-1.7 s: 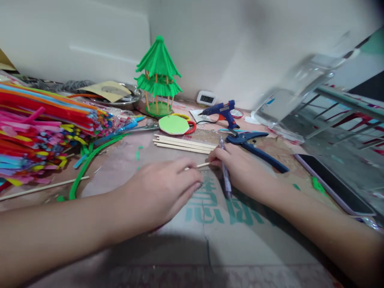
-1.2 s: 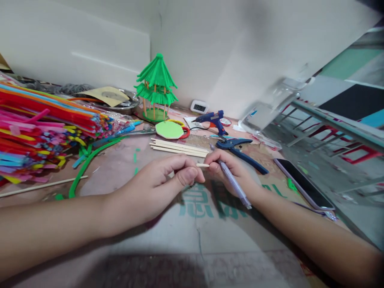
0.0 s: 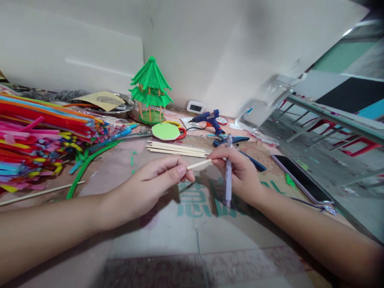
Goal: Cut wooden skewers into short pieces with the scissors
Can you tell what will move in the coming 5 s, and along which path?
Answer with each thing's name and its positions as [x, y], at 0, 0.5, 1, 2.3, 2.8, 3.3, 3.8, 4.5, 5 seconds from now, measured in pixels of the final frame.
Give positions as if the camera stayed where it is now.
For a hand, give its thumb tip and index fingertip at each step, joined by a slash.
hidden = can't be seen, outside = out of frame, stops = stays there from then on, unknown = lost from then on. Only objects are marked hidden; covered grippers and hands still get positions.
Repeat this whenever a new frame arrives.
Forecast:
wooden skewer: [194, 166] [196, 165] [197, 166] [202, 160] [196, 168] stops
purple pen: [229, 172] [245, 163] [247, 163] [220, 166] [215, 171] stops
clear plastic triangle ruler: [191, 184] [191, 184] [191, 184] [191, 184] [191, 180] [186, 179] stops
left hand: [191, 166]/[191, 183] [190, 169]/[187, 182] [191, 170]/[189, 185] [179, 165]/[183, 159] [174, 193]/[185, 189] [171, 203]/[183, 192] [171, 205]/[186, 187] [173, 205]/[187, 188] [173, 207]/[187, 188]
right hand: [214, 159]/[209, 162] [233, 153]/[220, 156] [235, 153]/[220, 156] [207, 162]/[205, 162] [203, 167]/[200, 169] [204, 168]/[200, 171] [206, 168]/[196, 171] stops

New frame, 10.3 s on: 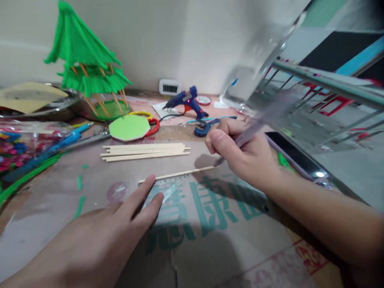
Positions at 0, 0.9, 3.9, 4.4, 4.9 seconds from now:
wooden skewer: [179, 174] [187, 177] [181, 139] [180, 142] [211, 148]
purple pen: [251, 132] [148, 105] [40, 174] stops
clear plastic triangle ruler: [166, 191] hidden [151, 210] stops
left hand: [119, 221]/[159, 197] [145, 178]/[147, 179] unknown
right hand: [207, 132]/[223, 150] [90, 26]/[132, 113] [185, 144]/[167, 152] [184, 148]/[168, 155] [211, 108]/[188, 102]

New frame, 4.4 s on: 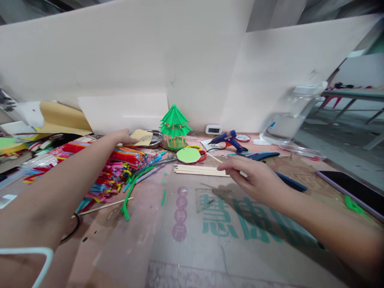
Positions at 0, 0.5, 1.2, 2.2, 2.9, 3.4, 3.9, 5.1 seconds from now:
wooden skewer: [227, 165] [246, 168] [230, 178] [229, 165] [220, 178] [220, 225] [268, 184] [275, 178]
clear plastic triangle ruler: [209, 201] [209, 201] hidden hidden hidden hidden [213, 196] [152, 121]
tan sandpaper sheet: [142, 137] [142, 98] [216, 226] [217, 226] [214, 225] [204, 221] [237, 175] [245, 164]
left hand: [139, 133]/[136, 130] [137, 101]/[111, 69] [208, 219]/[212, 201] [208, 220]/[212, 198] [210, 201]/[210, 206] [181, 180]/[192, 176] [213, 203]/[209, 194] [153, 125]/[154, 130]
right hand: [229, 167]/[220, 171] [244, 148]/[233, 145] [211, 197]/[216, 212] [212, 189]/[217, 202] [212, 177]/[212, 186] [217, 244]/[211, 211] [236, 184]/[251, 164] [244, 173]/[264, 161]

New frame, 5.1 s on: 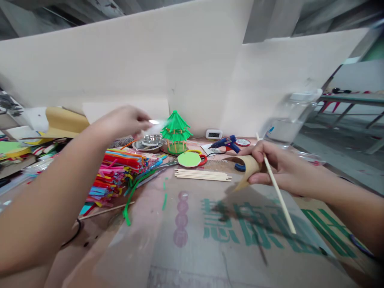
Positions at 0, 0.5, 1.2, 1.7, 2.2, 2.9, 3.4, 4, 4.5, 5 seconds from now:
wooden skewer: [275, 183] [234, 217] [243, 170] [195, 149] [198, 142] [180, 159] [178, 159] [184, 156] [188, 134] [222, 135]
tan sandpaper sheet: [245, 169] [208, 197] [215, 199] [206, 214] [212, 217] stops
red and yellow handled scissors: [175, 162] [175, 162] [175, 162] [175, 162] [175, 162] [177, 161] [178, 161] [189, 154] [227, 152] [257, 164]
light green paper octagon: [189, 159] [189, 159] [189, 159] [189, 159] [189, 159] [189, 159] [190, 158] [176, 191] stops
left hand: [155, 131]/[156, 135] [163, 130]/[158, 128] [198, 189]/[200, 192] [184, 170]/[186, 173] [185, 152]/[170, 164] [172, 165]/[170, 163] [176, 167]/[170, 165] [179, 162]/[171, 159] [182, 149]/[179, 149] [222, 143]/[226, 146]
right hand: [244, 178]/[263, 166] [217, 208]/[215, 195] [218, 189]/[217, 182] [216, 217]/[217, 207] [246, 168]/[245, 166] [198, 168]/[196, 160] [204, 162]/[199, 160] [230, 154]/[214, 144] [231, 162]/[220, 146] [260, 183]/[240, 160]

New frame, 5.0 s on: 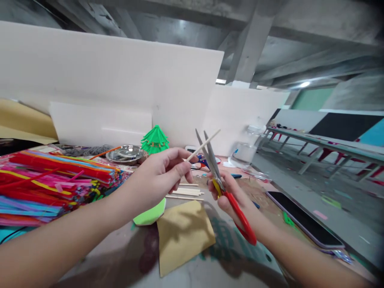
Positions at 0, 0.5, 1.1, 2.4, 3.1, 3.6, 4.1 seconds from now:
wooden skewer: [193, 155] [184, 159] [195, 169] [196, 172] [198, 167] [200, 172] [200, 171]
red and yellow handled scissors: [218, 182] [206, 185] [194, 198] [194, 201] [199, 194] [202, 192] [209, 194]
left hand: [192, 162]/[196, 165] [181, 164]/[184, 151] [187, 174]/[186, 154] [184, 180]/[177, 142] [185, 172]/[184, 164] [187, 179]/[186, 189] [186, 180]/[187, 191]
right hand: [220, 198]/[208, 177] [215, 207]/[204, 190] [205, 223]/[194, 202] [203, 221]/[193, 203] [207, 212]/[195, 202] [205, 218]/[195, 205] [207, 216]/[194, 204]

